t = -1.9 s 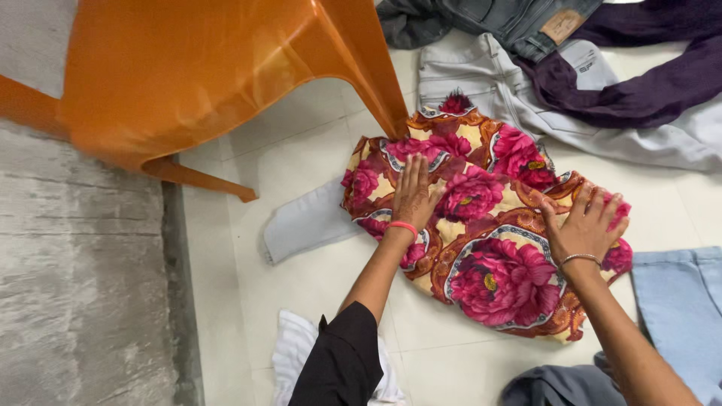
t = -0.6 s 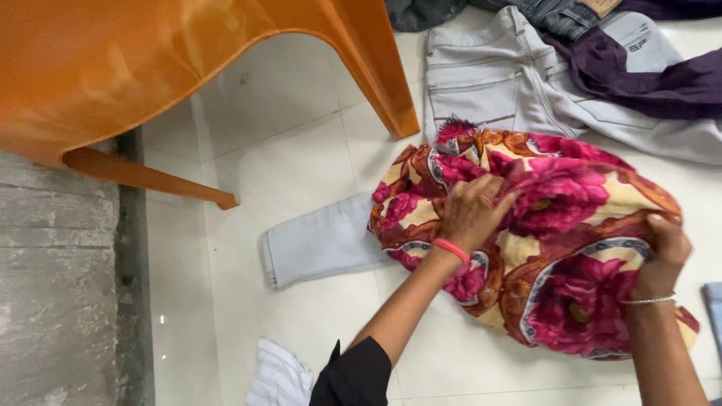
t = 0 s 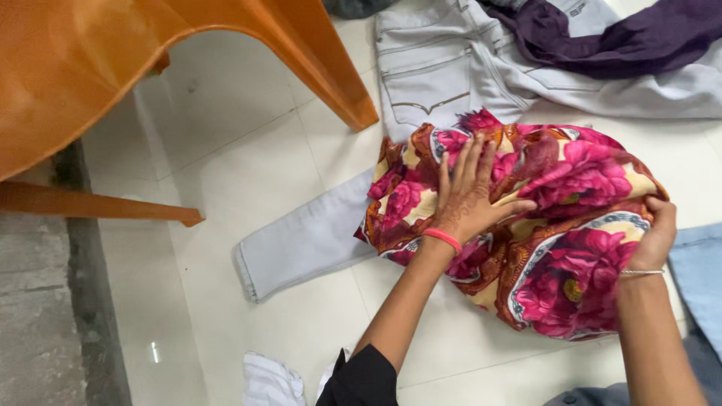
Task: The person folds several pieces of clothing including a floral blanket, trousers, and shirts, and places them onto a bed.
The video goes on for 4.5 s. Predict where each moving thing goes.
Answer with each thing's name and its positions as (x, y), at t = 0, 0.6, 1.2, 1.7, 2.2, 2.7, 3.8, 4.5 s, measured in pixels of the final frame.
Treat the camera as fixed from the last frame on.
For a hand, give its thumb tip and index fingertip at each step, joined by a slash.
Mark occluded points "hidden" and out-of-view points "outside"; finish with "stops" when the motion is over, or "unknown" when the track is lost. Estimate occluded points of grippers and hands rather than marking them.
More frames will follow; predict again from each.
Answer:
pink floral blanket: (519, 223) (549, 212) (550, 153) (568, 160) (583, 172) outside hidden hidden
left hand: (530, 205)/(488, 141) (561, 137)/(551, 151) (477, 123)/(504, 122) (484, 128)/(452, 122) (516, 92)/(523, 89) outside unknown
right hand: (651, 199)/(641, 175) (613, 177)/(587, 168) (643, 138)/(641, 123) (619, 191)/(604, 169) (673, 151)/(625, 136) outside unknown

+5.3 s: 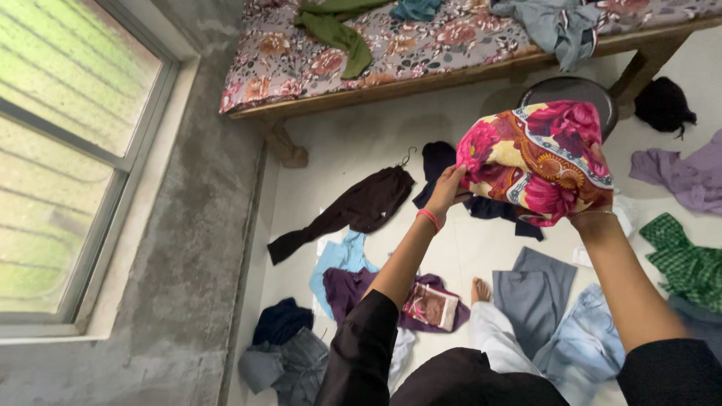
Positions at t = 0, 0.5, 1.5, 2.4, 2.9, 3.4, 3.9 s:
pink floral blanket: (535, 160) (519, 67) outside outside outside outside outside
teal garment: (417, 9) (417, 9) (417, 9) (417, 9) (417, 9) (417, 9) outside
left hand: (462, 166)/(466, 165) (456, 88)/(459, 91) (374, 16)/(377, 20) outside outside (407, 3)/(407, 4) (421, 36)/(414, 19)
right hand: (598, 146)/(571, 132) (568, 34)/(544, 33) outside outside outside outside (449, 9)/outside

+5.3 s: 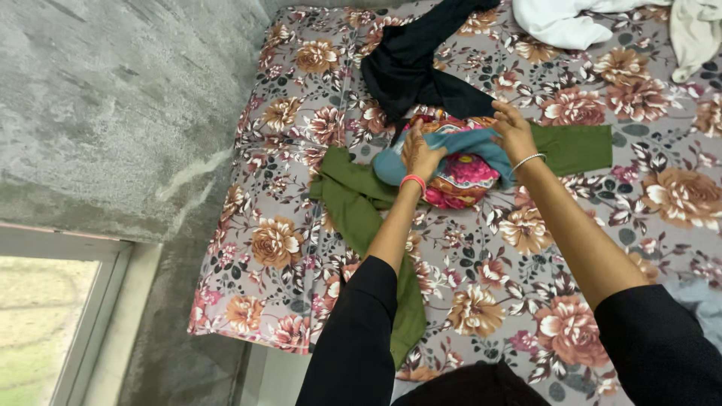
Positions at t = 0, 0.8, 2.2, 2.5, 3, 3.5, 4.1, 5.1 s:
teal garment: (451, 147) (493, 150) stops
gray-blue shirt with striped trim: (699, 307) (699, 307) (682, 360) (683, 358) outside (572, 171) (432, 145) (423, 170)
left hand: (446, 150)/(417, 118) (621, 233)/(633, 193) (649, 346)/(666, 334) (676, 356)/(679, 348) outside (548, 149)/(559, 138) (406, 135)/(406, 123) (583, 175)/(595, 166)
right hand: (496, 123)/(496, 102) (631, 224)/(640, 208) outside (721, 404)/outside outside (608, 165)/(617, 150) (459, 127)/(459, 112) (612, 168)/(610, 153)

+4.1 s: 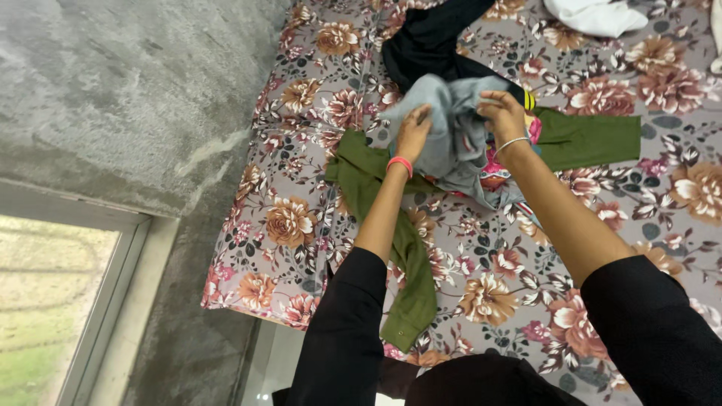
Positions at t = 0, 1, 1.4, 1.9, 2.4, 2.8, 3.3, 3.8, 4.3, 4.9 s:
gray-blue shirt with striped trim: (453, 130) (443, 156) stops
dark brown garment: outside outside outside outside outside outside outside outside (644, 143) (480, 112)
left hand: (428, 118)/(428, 106) (610, 164)/(623, 156) outside outside outside outside outside outside (601, 175)/(609, 139) (442, 148)/(434, 111)
right hand: (483, 110)/(484, 95) (642, 157)/(641, 142) outside outside outside outside outside outside (671, 160)/(688, 142) (501, 128)/(511, 104)

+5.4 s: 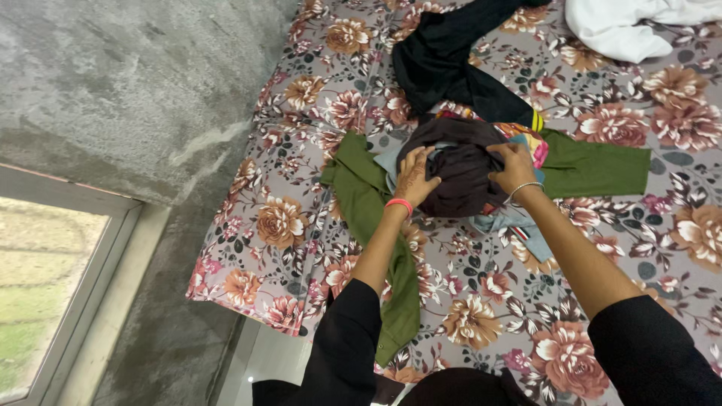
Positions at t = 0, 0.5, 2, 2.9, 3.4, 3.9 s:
left hand: (439, 182)/(431, 147) (529, 197)/(533, 158) outside outside outside outside
right hand: (490, 179)/(490, 148) (550, 196)/(553, 169) outside outside outside outside

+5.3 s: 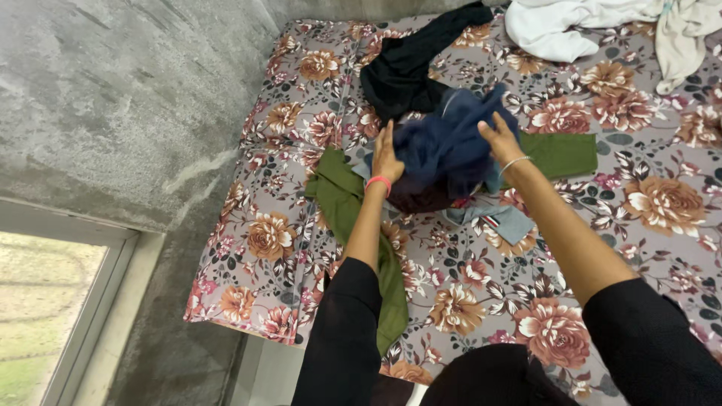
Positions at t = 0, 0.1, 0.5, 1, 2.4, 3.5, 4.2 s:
navy blue shirt: (451, 144) (444, 162) stops
left hand: (396, 159)/(391, 121) (401, 166)/(396, 130) (550, 181)/(567, 133) outside unknown
right hand: (480, 123)/(493, 112) (483, 132)/(495, 122) (559, 173)/(574, 143) outside unknown

